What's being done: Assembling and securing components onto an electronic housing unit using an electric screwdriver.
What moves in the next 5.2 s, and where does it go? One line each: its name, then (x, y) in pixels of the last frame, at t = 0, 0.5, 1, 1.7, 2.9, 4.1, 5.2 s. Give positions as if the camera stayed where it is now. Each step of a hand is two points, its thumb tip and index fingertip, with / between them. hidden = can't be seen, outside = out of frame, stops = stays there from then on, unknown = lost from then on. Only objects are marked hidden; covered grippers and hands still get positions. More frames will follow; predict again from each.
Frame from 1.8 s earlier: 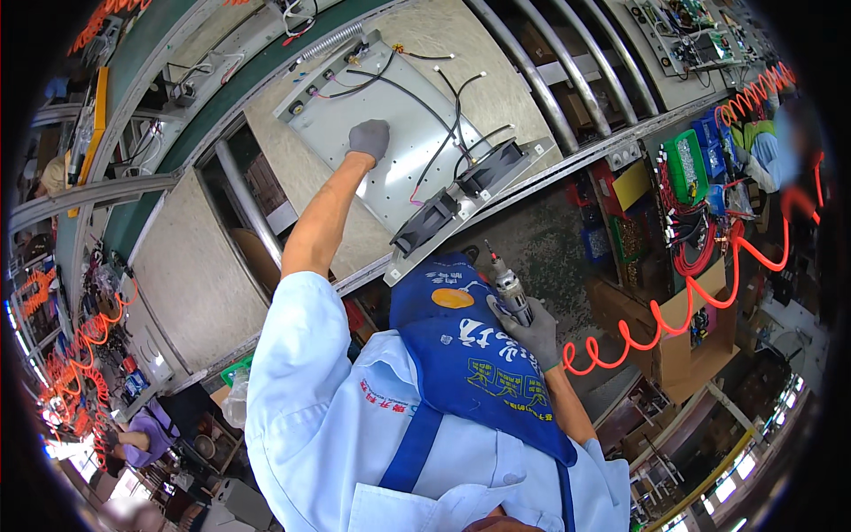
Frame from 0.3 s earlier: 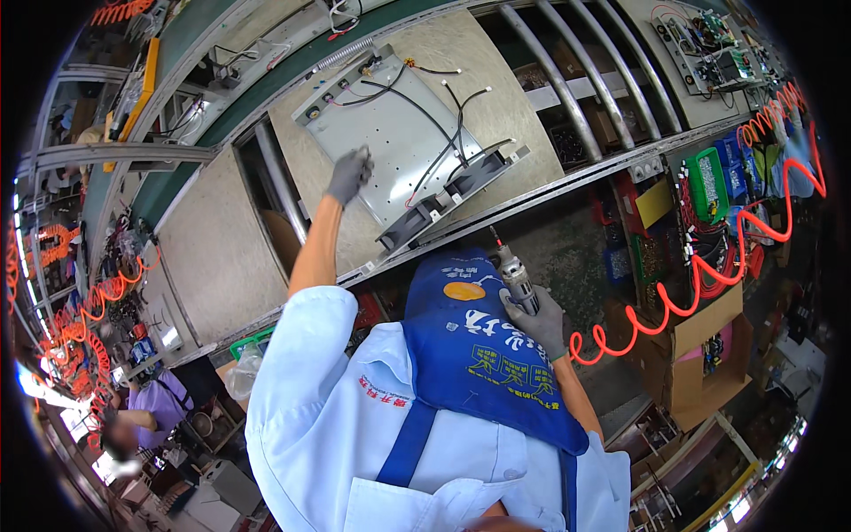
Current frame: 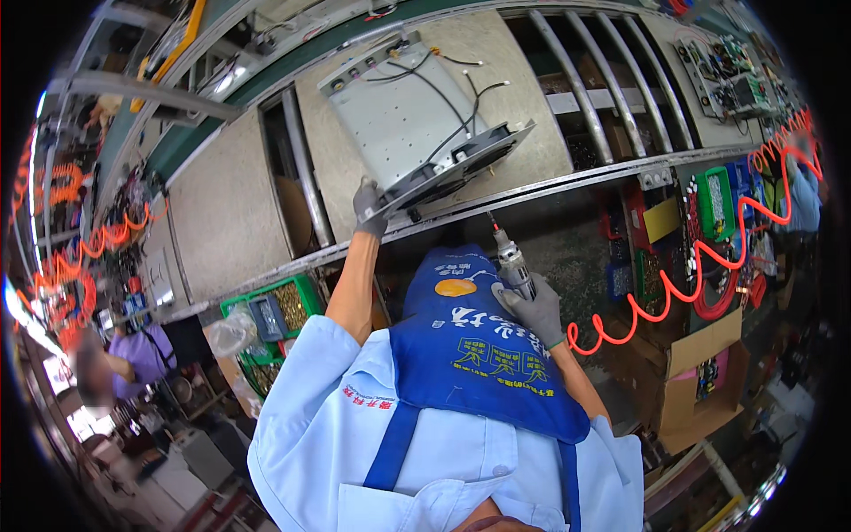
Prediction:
silver power screwdriver: (513, 266) (494, 278) (500, 275) (491, 258) (479, 257) (482, 280) (475, 263)
left hand: (366, 175)/(378, 185) (436, 226)/(443, 231) (465, 220)/(472, 224) (451, 205)/(450, 202) (414, 225)/(418, 217) (444, 197)/(448, 189) (443, 187)/(445, 181)
right hand: (506, 292)/(517, 285) (493, 306)/(505, 287) (497, 305)/(509, 291) (489, 288)/(501, 274) (477, 285)/(490, 272) (474, 303)/(487, 293) (470, 286)/(482, 285)

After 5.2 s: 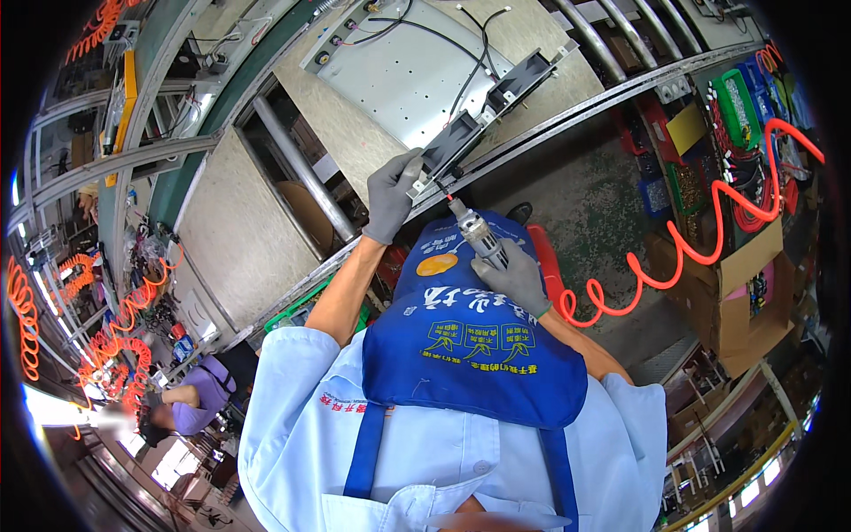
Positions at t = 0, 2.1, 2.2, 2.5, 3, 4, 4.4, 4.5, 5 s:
silver power screwdriver: (479, 237) (511, 240) (512, 240) (509, 241) (509, 235) (496, 221) (496, 220) (497, 218) (504, 224)
left hand: (419, 165)/(420, 155) (446, 192)/(459, 183) (447, 192)/(459, 184) (441, 188)/(455, 190) (437, 175)/(455, 187) (441, 184)/(438, 182) (442, 177)/(434, 157) (442, 178)/(436, 158) (438, 180)/(455, 185)
right hand: (477, 265)/(493, 258) (512, 274)/(526, 255) (512, 274)/(527, 255) (512, 274)/(526, 256) (511, 267)/(526, 251) (499, 248)/(511, 244) (499, 247)/(511, 244) (498, 246)/(510, 243) (506, 251)/(518, 246)

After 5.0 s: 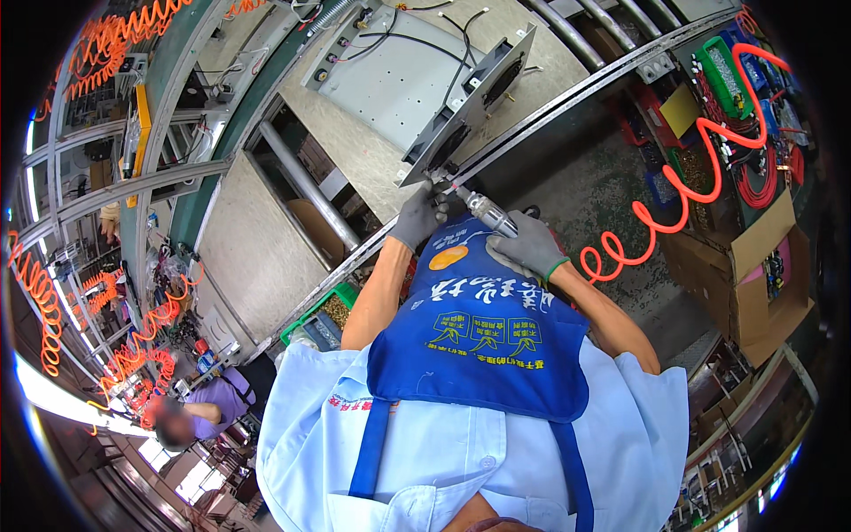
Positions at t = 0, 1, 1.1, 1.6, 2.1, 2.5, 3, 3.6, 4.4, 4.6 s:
silver power screwdriver: (491, 214) (487, 209) (486, 208) (485, 211) (484, 211) (483, 210) (509, 219) (524, 224) (517, 184) (513, 184)
left hand: (428, 182)/(445, 185) (434, 182)/(426, 175) (433, 179)/(429, 172) (435, 180)/(430, 166) (437, 182)/(431, 168) (436, 181)/(429, 165) (445, 197)/(450, 187) (467, 173)/(470, 163) (410, 119)/(411, 114) (416, 103)/(422, 106)
right hand: (495, 239)/(508, 234) (489, 235)/(504, 226) (488, 233)/(503, 225) (486, 232)/(502, 226) (487, 232)/(501, 225) (485, 233)/(500, 224) (511, 248)/(526, 236) (528, 255)/(540, 240) (517, 209)/(531, 204) (512, 208)/(528, 202)

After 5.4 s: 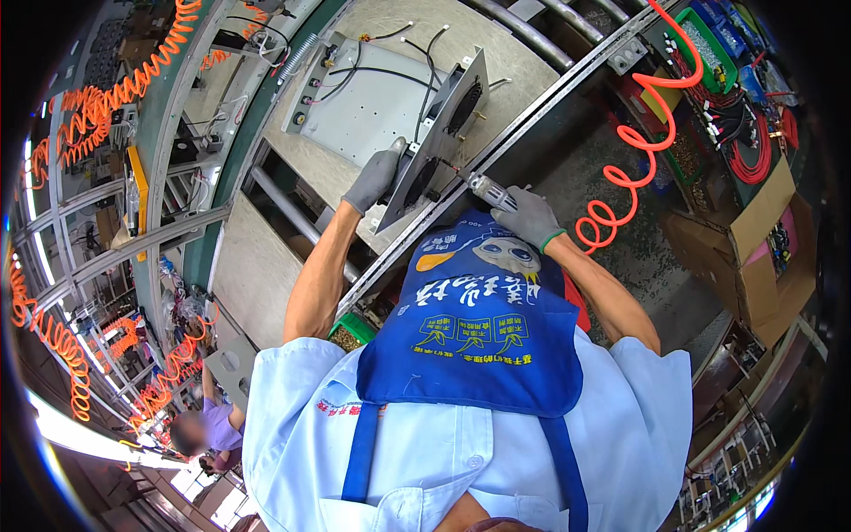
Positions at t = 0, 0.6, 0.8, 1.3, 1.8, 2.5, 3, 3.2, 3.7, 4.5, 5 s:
silver power screwdriver: (492, 193) (493, 193) (492, 192) (502, 205) (494, 200) (495, 204) (496, 199) (495, 200) (497, 200) (497, 227) (511, 238)
left hand: (399, 140)/(405, 169) (398, 140)/(407, 169) (398, 138)/(407, 166) (406, 145)/(416, 140) (412, 145)/(421, 142) (411, 150)/(425, 143) (413, 151)/(426, 143) (413, 152)/(426, 144) (413, 149)/(425, 143) (401, 218)/(392, 204) (410, 222)/(402, 205)
right hand: (497, 215)/(510, 204) (496, 214)/(509, 203) (496, 213)/(509, 201) (507, 233)/(521, 217) (497, 229)/(511, 211) (501, 233)/(513, 220) (502, 228)/(515, 215) (502, 228)/(515, 214) (501, 229)/(513, 211) (510, 254)/(518, 238) (516, 264)/(527, 249)

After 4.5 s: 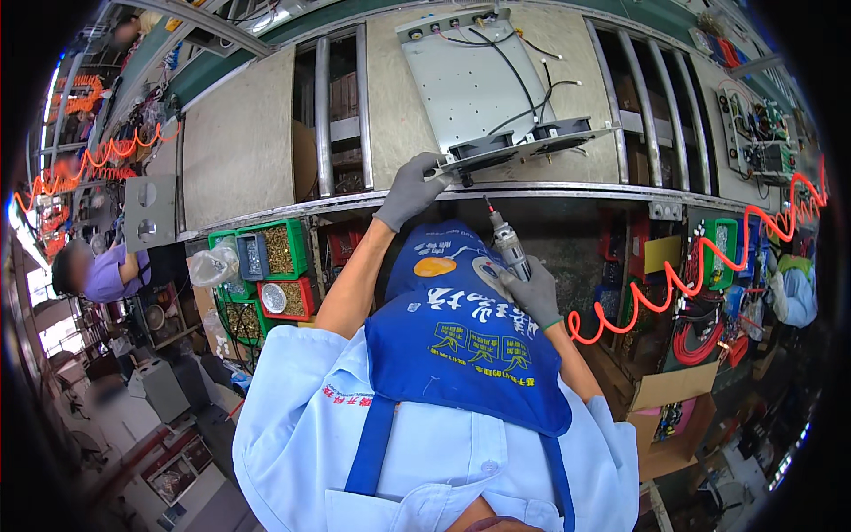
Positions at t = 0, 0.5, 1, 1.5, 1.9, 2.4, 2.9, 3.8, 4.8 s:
silver power screwdriver: (509, 247) (509, 264) (501, 263) (490, 249) (487, 242) (488, 240) (487, 242) (486, 239) (511, 228)
left hand: (448, 180)/(448, 164) (454, 190)/(460, 172) (457, 196)/(467, 178) (458, 184)/(460, 171) (457, 181)/(459, 168) (458, 180)/(459, 167) (460, 181)/(460, 170) (461, 180)/(460, 170) (339, 230)/(336, 227)
right hand: (506, 275)/(515, 268) (502, 286)/(513, 281) (492, 285)/(505, 279) (478, 273)/(494, 263) (475, 266)/(490, 253) (476, 266)/(490, 254) (482, 267)/(482, 264) (475, 264)/(485, 256) (503, 252)/(510, 251)

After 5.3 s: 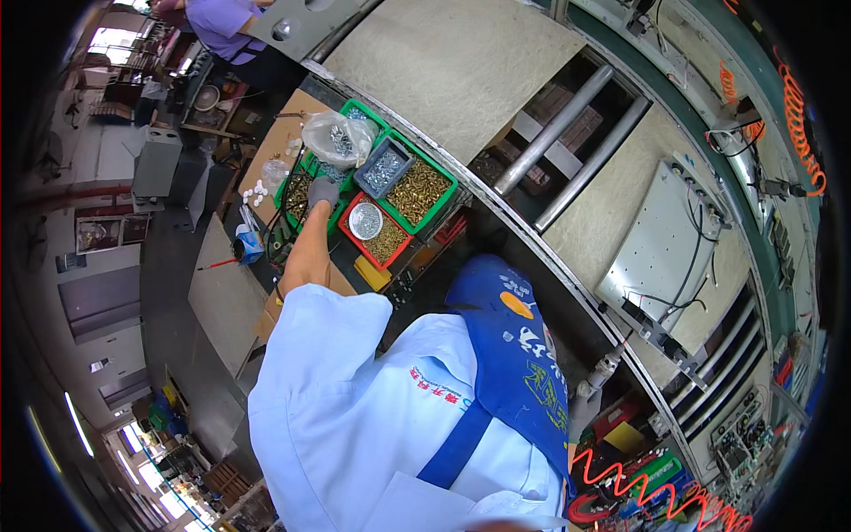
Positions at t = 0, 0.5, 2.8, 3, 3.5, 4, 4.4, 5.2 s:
silver power screwdriver: (600, 375) (597, 382) (577, 376) (578, 373) stops
left hand: (337, 184)/(335, 183) (337, 173)/(331, 172) (616, 318)/(620, 320) (611, 319)/(623, 323) (616, 308)/(621, 316) (618, 306)/(623, 313) (620, 310)/(622, 311) (617, 309)/(618, 308)
right hand: (586, 382)/(587, 383) (579, 389)/(582, 390) (561, 386)/(567, 384) (562, 384)/(568, 381) stops

